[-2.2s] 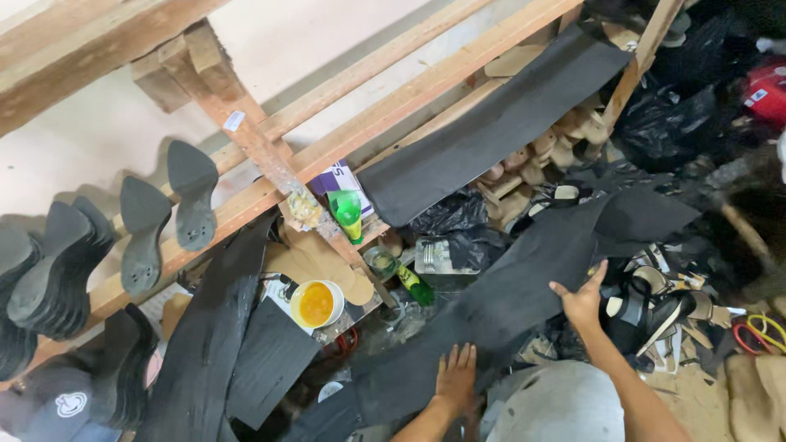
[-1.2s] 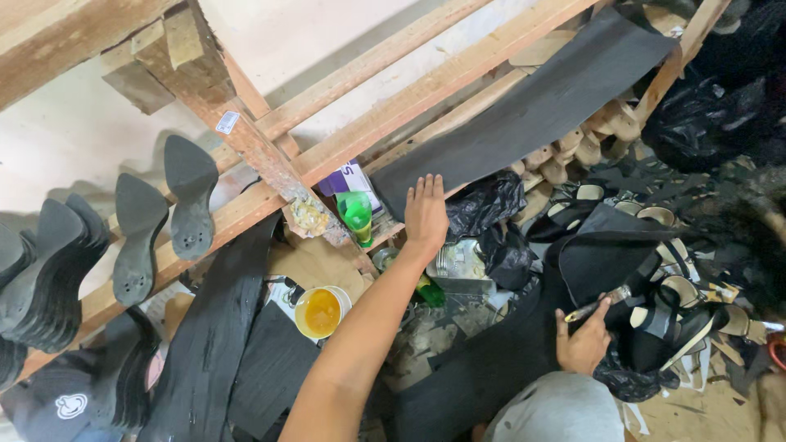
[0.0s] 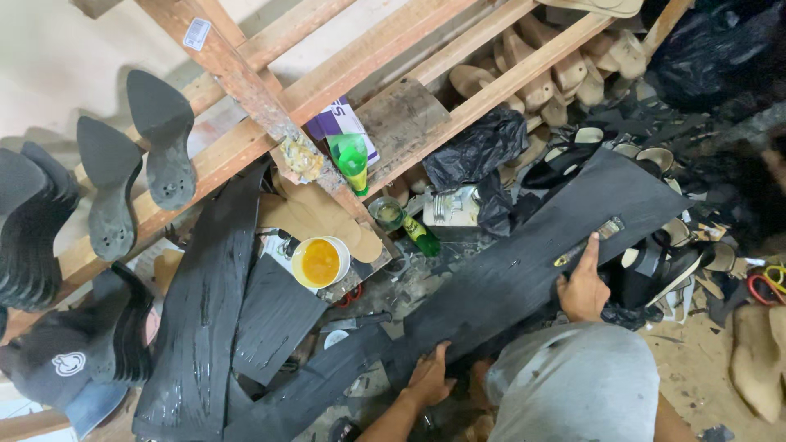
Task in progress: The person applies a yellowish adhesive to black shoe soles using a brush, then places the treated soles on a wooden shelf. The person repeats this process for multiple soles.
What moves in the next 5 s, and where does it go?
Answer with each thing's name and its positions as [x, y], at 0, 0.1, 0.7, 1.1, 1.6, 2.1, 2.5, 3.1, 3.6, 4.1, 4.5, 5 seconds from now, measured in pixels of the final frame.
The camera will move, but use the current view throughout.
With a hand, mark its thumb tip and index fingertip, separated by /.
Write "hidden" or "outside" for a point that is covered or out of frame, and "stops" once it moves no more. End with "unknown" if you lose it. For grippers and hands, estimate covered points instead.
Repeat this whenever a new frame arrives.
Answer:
glue brush: [589, 243] [596, 250] [569, 251] [640, 237] [481, 200] [354, 242] [308, 248] [319, 235] [322, 235] [347, 219] [361, 207] [345, 229]
black pointed shoe sole: hidden hidden hidden hidden hidden hidden hidden hidden hidden [120, 307] [118, 306] [245, 370]
left hand: [447, 376]/[446, 339] [451, 374]/[438, 339] [447, 376]/[448, 352] [442, 369]/[443, 347] [381, 348]/[381, 327] [202, 352]/[192, 328] [75, 376]/[56, 355] [62, 196]/[33, 193] [75, 195]/[18, 188] [153, 316]/[106, 311] [142, 320]/[115, 322] [272, 407]/[273, 376]
right hand: [558, 279]/[603, 234] [560, 279]/[608, 240] [557, 282]/[580, 242] [610, 249]/[661, 219] [471, 203]/[476, 179] [345, 249]/[342, 228] [299, 258]/[290, 235] [310, 245]/[303, 225] [315, 246]/[309, 226] [338, 229]/[335, 211] [351, 215]/[355, 201] [343, 245]/[349, 233]

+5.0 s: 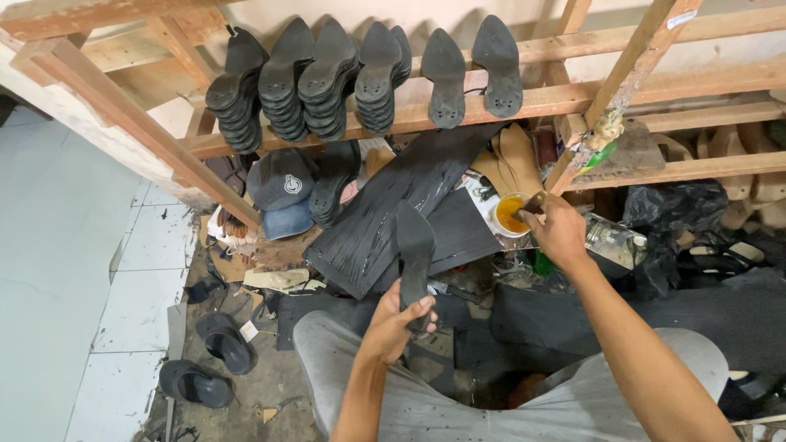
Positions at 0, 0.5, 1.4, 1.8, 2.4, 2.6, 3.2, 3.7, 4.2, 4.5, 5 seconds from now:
glue brush: [532, 205] [535, 214] [540, 209] [512, 192] [506, 212] [510, 179] [500, 189] [506, 206] [498, 215] [539, 149] [507, 195]
black pointed shoe sole: [415, 260] [458, 254] [455, 245] [469, 226] [461, 225] [466, 236] [466, 231] [465, 229] [451, 219] [465, 216] [444, 203]
left hand: [424, 297]/[424, 278] [454, 279]/[463, 271] [458, 258]/[465, 259] [465, 242]/[472, 247] [454, 238]/[462, 241] [467, 244]/[473, 248] [466, 246]/[471, 246] [468, 250]/[474, 251] [455, 241]/[461, 243] [466, 240]/[473, 242] [446, 230]/[453, 230]
right hand: [523, 216]/[531, 210] [531, 213]/[532, 205] [529, 207]/[531, 198] [498, 204]/[498, 190] [502, 220]/[494, 209] [497, 200]/[498, 189] [502, 200]/[494, 183] [494, 222]/[492, 211] [501, 219]/[492, 203] [507, 170]/[511, 162] [497, 205]/[492, 191]

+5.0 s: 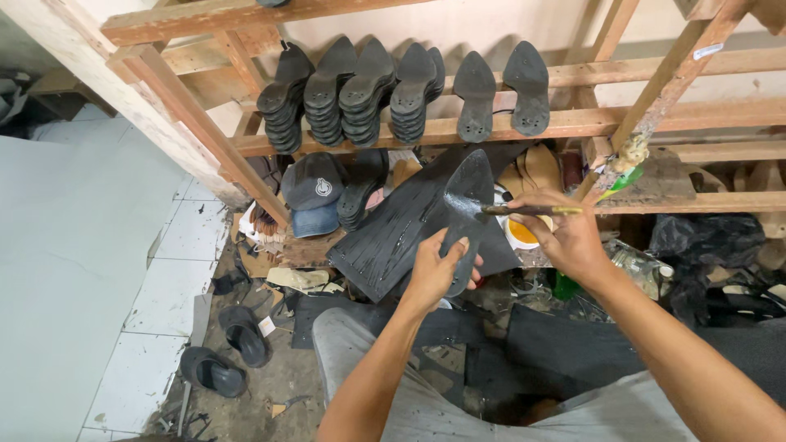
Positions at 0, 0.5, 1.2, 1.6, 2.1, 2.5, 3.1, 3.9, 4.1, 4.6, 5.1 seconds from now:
glue brush: [528, 210] [532, 157] [529, 184] [517, 216] [541, 206] [577, 212] [591, 227] [542, 225] [554, 217] [569, 214] [530, 217]
black pointed shoe sole: [465, 216] [482, 225] [479, 219] [466, 213] [460, 186] outside outside outside stops
black pointed shoe sole: hidden hidden hidden hidden hidden hidden [358, 186] [366, 172] [366, 185] [479, 247] [491, 253]
left hand: [465, 240]/[472, 241] [478, 249]/[484, 249] [476, 248]/[482, 248] [469, 236]/[475, 237] [462, 220]/[462, 211] [382, 53]/[340, 28] unknown
right hand: [518, 219]/[513, 205] [516, 167]/[520, 161] [519, 181]/[512, 161] [520, 231]/[505, 210] [535, 211]/[534, 198] [559, 221]/[560, 208] [570, 234]/[572, 225] [534, 229]/[538, 222] [544, 225]/[548, 219] [565, 214]/[569, 208] [515, 229]/[513, 216]

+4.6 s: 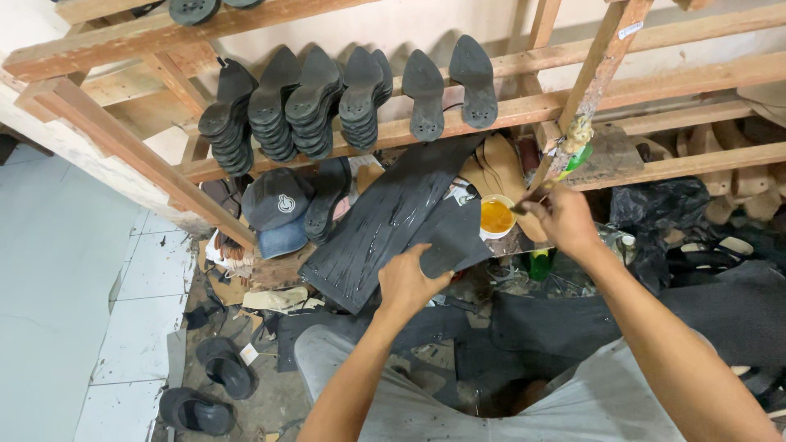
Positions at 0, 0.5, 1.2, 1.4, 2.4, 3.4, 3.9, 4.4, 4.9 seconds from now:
glue brush: [531, 199] [493, 208] [518, 200] [494, 184] [488, 233] [495, 155] [553, 172] [554, 181] [514, 208]
black pointed shoe sole: [450, 243] [461, 248] [459, 227] [466, 232] [446, 215] [456, 222] outside outside outside
left hand: [449, 277]/[426, 249] [465, 273]/[447, 239] [457, 258]/[439, 228] [468, 257]/[450, 224] [448, 248]/[425, 217] [459, 249]/[435, 218] [356, 7]/outside [407, 48]/[388, 67] [346, 203]/[324, 194]
right hand: [527, 200]/[530, 193] [481, 221]/[477, 209] [492, 219]/[494, 209] [479, 193]/[484, 186] [486, 229]/[479, 212] [484, 163]/[495, 161] [535, 184]/[537, 177] [535, 192]/[540, 187] [506, 213]/[507, 204]

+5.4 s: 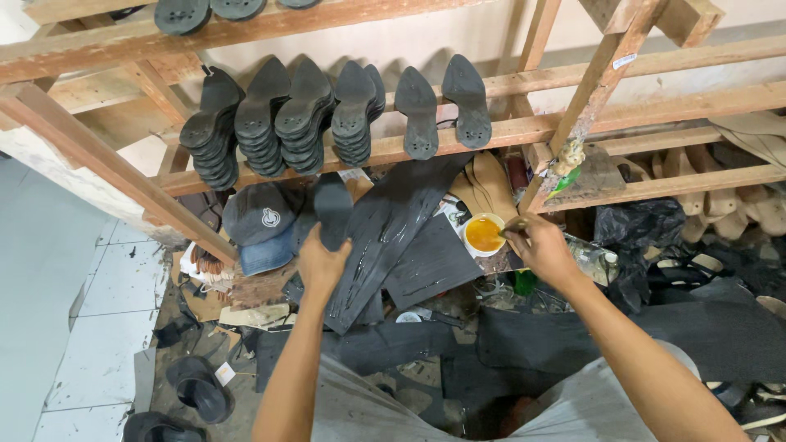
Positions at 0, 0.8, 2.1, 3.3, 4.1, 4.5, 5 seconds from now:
glue brush: [513, 228] [480, 228] [478, 241] [492, 201] [493, 191] [464, 199] [556, 187]
black pointed shoe sole: [332, 211] [452, 262] [445, 227] [448, 239] [449, 234] [447, 248] [443, 164]
left hand: [350, 240]/[319, 221] [453, 283]/[435, 249] [445, 264]/[424, 231] [447, 272]/[426, 240] [450, 268]/[429, 235] [455, 269]/[433, 236] [435, 222]/[401, 172]
right hand: [505, 237]/[506, 229] [472, 240]/[468, 226] [485, 243]/[468, 227] [487, 208]/[478, 193] [481, 203]/[485, 193] [459, 202]/[470, 196] [540, 197]/[545, 191]

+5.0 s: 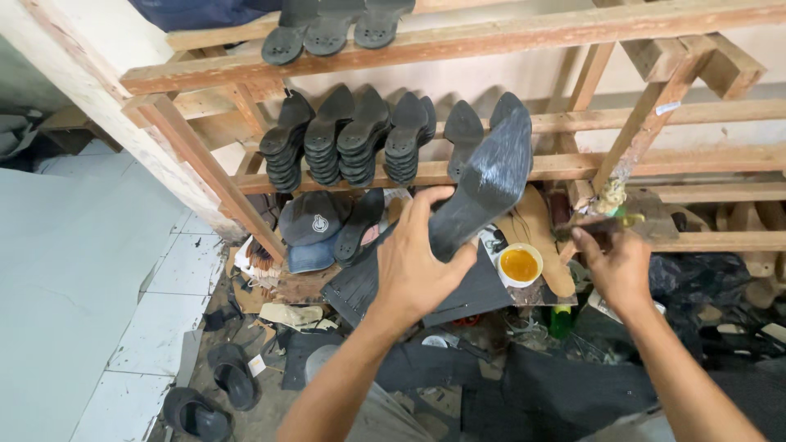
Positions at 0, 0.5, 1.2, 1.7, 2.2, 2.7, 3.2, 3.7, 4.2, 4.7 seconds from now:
glue brush: [597, 225] [592, 278] [582, 279] [543, 253] [544, 263] [529, 255] [516, 259] [537, 242] [560, 227] [512, 262]
black pointed shoe sole: [483, 190] outside [453, 25] hidden hidden hidden hidden hidden hidden hidden
black pointed shoe sole: [360, 223] [361, 219] [363, 214] [388, 223] [446, 279] [480, 282] [479, 284] [480, 270] [474, 253] [473, 241]
left hand: [467, 240]/[441, 192] outside [376, 228]/[354, 214] [395, 250]/[370, 225] [450, 306]/[425, 286] [473, 303]/[458, 269] [480, 300]/[468, 264] [480, 287]/[464, 251] [466, 277]/[446, 243] [467, 267]/[444, 233]
right hand: [578, 233]/[585, 228] [572, 283]/[576, 275] [563, 284]/[566, 277] [537, 259]/[542, 252] [539, 265]/[542, 257] [528, 261]/[527, 248] [511, 271]/[506, 257] [519, 251]/[526, 243] [544, 230]/[547, 217] [523, 263]/[509, 243]

